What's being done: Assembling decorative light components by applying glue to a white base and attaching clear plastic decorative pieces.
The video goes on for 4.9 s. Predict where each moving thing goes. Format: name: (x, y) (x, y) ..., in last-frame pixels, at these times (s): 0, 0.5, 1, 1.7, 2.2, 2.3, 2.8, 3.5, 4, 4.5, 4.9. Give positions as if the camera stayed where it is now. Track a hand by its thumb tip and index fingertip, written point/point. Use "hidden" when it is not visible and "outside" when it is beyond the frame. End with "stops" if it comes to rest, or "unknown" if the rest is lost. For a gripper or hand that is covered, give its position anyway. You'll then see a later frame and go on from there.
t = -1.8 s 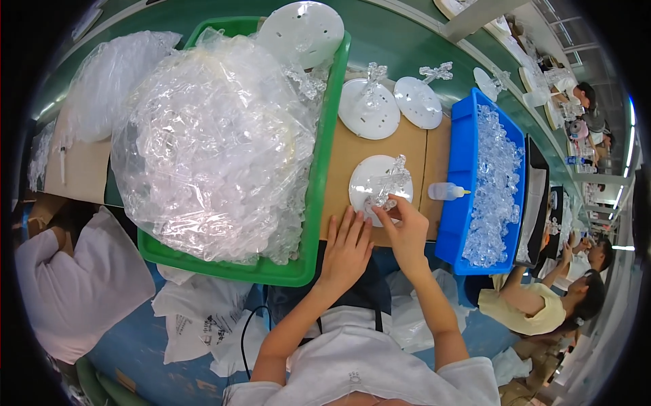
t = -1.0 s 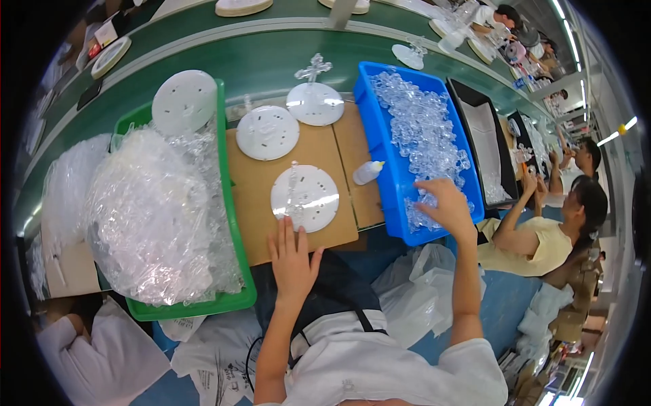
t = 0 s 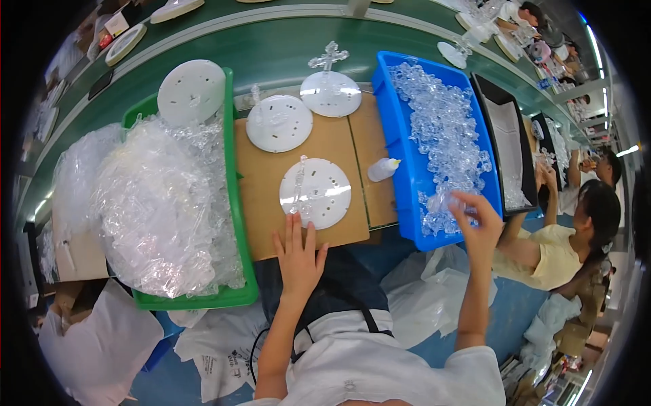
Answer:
small glue bottle with yellow nozzle: (382, 170) (382, 170) (382, 170) (365, 233) (362, 233) (360, 238) (368, 223) (370, 229) (362, 232) (363, 232) (367, 242)
clear plastic figurine: (304, 203) (304, 203) (304, 203) (304, 203) (304, 203) (304, 203) (311, 195) (320, 194) (322, 194) (324, 197) (332, 200)
small clear plastic ornament: (455, 205) (334, 201) (336, 203) (333, 194) (333, 194) (333, 194) (336, 188) (339, 184) (338, 182) (337, 182) (343, 183)
left hand: (324, 244)/(311, 222) (334, 247)/(322, 218) (333, 248)/(323, 219) (333, 236)/(325, 209) (331, 235)/(323, 210) (330, 235)/(323, 210) (334, 230)/(329, 203) (336, 228)/(333, 201) (323, 241)/(319, 216) (306, 232)/(307, 212) (324, 240)/(325, 217)
right hand: (441, 210)/(444, 198) (342, 205)/(342, 195) (344, 214)/(345, 198) (353, 239)/(367, 223) (349, 239)/(360, 225) (347, 245)/(358, 230) (354, 230)/(365, 215) (358, 233)/(369, 219) (349, 237)/(360, 222) (352, 236)/(363, 223) (356, 245)/(367, 235)

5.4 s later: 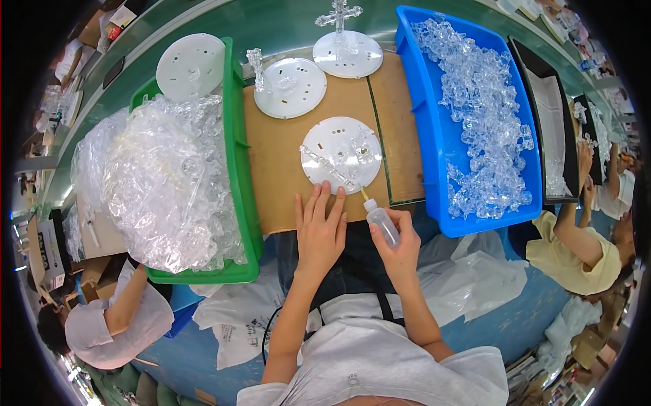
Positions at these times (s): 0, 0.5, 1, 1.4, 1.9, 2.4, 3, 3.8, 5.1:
white round base with clear cross: (341, 155) (341, 155) (317, 153) outside outside outside stops
white round base with clear cross: (290, 87) (290, 87) (290, 87) (290, 87) (290, 87) (290, 87) (290, 87) (294, 90) (317, 146)
small glue bottle with yellow nozzle: (382, 223) (407, 138) stops
clear plastic figurine: (344, 172) (344, 172) (302, 169) hidden hidden hidden hidden hidden hidden
small clear plastic ornament: (364, 151) (364, 151) (332, 167) hidden hidden hidden hidden hidden hidden
clear plastic figurine: hidden hidden hidden hidden hidden hidden (197, 117) (344, 112) (316, 170)
left hand: (343, 215)/(342, 190) (326, 210)/(321, 185) (327, 213)/(320, 187) (335, 258)/(337, 237) (331, 261)/(334, 241) (341, 247)/(346, 232) (329, 224)/(323, 207) (307, 137)/(292, 115) (339, 209)/(326, 184)
right hand: (373, 225)/(386, 214) (398, 145)/(422, 127) (325, 185)/(334, 149) outside outside (247, 170)/(249, 146) (212, 104)/(209, 102) (360, 107)/(346, 105) (323, 178)/(322, 161)

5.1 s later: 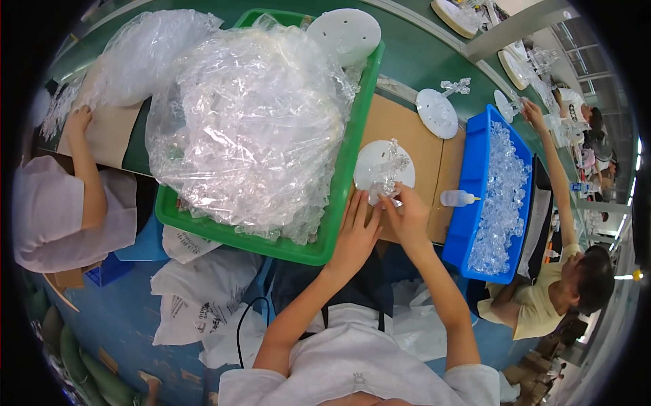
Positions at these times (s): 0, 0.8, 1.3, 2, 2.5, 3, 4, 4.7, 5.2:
white round base with clear cross: (384, 171) (390, 176) (398, 174) (395, 171) (400, 176) (398, 171) (401, 177) (406, 178) (397, 173)
clear plastic figurine: (381, 190) (403, 184) (402, 183) (394, 185) (404, 183) (398, 184) (408, 185) (404, 188) (396, 188)
right hand: (383, 199)/(392, 186) (405, 194)/(408, 183) (405, 195)/(408, 184) (395, 198)/(403, 190) (405, 192)/(410, 181) (398, 196)/(406, 186) (410, 195)/(414, 185) (404, 199)/(411, 186) (397, 198)/(404, 188)

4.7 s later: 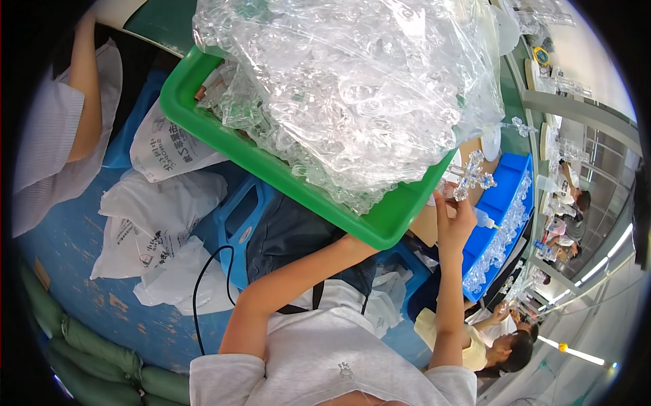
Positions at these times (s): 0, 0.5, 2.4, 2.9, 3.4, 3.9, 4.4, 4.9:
white round base with clear cross: (449, 177) (447, 169) (432, 171) stops
small glue bottle with yellow nozzle: (483, 219) (483, 219) (483, 219) (483, 219) (483, 219) (483, 219) (483, 219) (461, 239)
clear plastic figurine: (450, 187) (445, 184) (432, 178) stops
small clear plastic ornament: hidden hidden (466, 245) (437, 194) (436, 196) (439, 192) stops
left hand: (398, 213)/(417, 197) (404, 211)/(423, 196) (387, 204)/(399, 185) (387, 209)/(404, 186) (393, 219)/(414, 192) (390, 216)/(412, 191) (392, 215)/(413, 192) (396, 210)/(417, 187)
right hand: (437, 195)/(448, 185) (433, 191)/(444, 185) (466, 247)/(477, 237) (432, 196)/(439, 186) (431, 200)/(438, 192) (432, 194)/(437, 187) (443, 222)/(461, 220) (437, 227)/(452, 226)

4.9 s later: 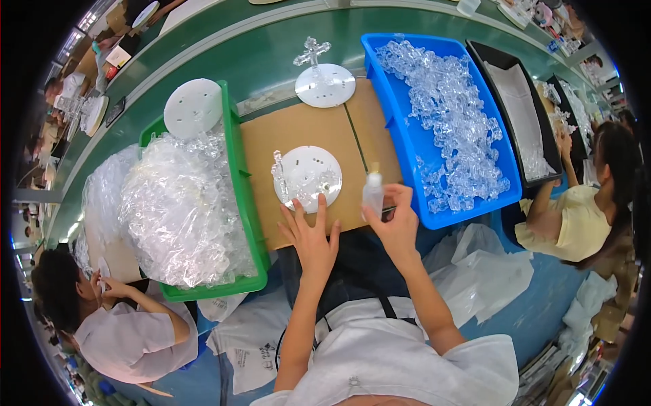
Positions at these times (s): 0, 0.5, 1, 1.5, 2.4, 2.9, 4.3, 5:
white round base with clear cross: (307, 179) (307, 179) (307, 179) (316, 170) (335, 164) stops
small glue bottle with yellow nozzle: (372, 196) (358, 207) (359, 211) (369, 212) (375, 211) (368, 219) (378, 156) (378, 144)
clear plastic figurine: (298, 190) (298, 190) (298, 190) (310, 182) (335, 177) (336, 177) (331, 179) (332, 160)
small clear plastic ornament: (325, 183) (325, 183) (325, 183) (336, 171) (354, 160) (353, 159) (351, 165) hidden
left hand: (335, 222)/(322, 197) (335, 221)/(320, 196) (336, 219)/(321, 194) (339, 211)/(332, 186) (347, 219)/(338, 193) (339, 219)/(337, 191) (324, 217)/(319, 195) (326, 220)/(316, 197)
right hand: (365, 202)/(385, 181) (352, 214)/(358, 196) (351, 220)/(357, 201) (361, 221)/(367, 202) (369, 218)/(376, 199) (363, 226)/(369, 207) (368, 164)/(389, 145) (326, 168)/(330, 150)

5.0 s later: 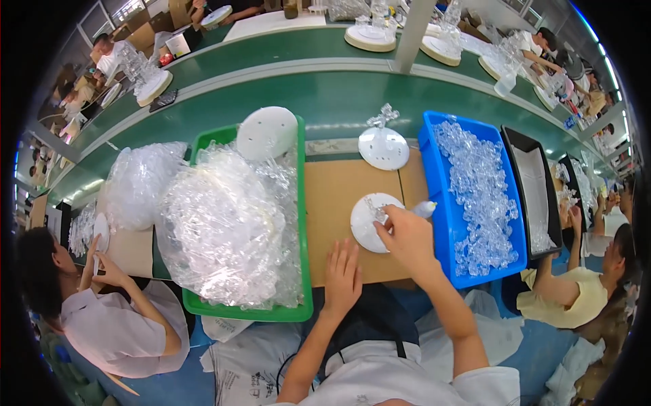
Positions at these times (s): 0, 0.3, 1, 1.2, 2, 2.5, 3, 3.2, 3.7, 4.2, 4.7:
white round base with clear cross: (377, 222) (365, 126) (377, 106) stops
white round base with clear cross: (267, 133) (267, 133) (263, 135) (280, 98) (358, 226) (362, 227) (370, 236) (371, 237) (373, 236) stops
clear plastic figurine: hidden hidden hidden hidden hidden (292, 158) (392, 252) (381, 247) (372, 238) (376, 238) (383, 239)
left hand: (358, 268)/(355, 246) (354, 268)/(348, 248) (358, 267)/(354, 250) (359, 264)/(357, 247) (363, 261)/(352, 241) (367, 263)/(359, 241) (368, 282)/(368, 261) (368, 283)/(369, 263) (372, 283)/(373, 262) stops
right hand: (376, 224)/(384, 209) (387, 95)/(392, 86) (266, 126)/(254, 106) (293, 99)/(292, 87) (313, 185)/(307, 169) (303, 167)/(291, 152) (395, 252)/(392, 241) (380, 248)/(387, 236) (367, 246)/(381, 236) (373, 245)/(384, 236) (380, 242)/(393, 233)

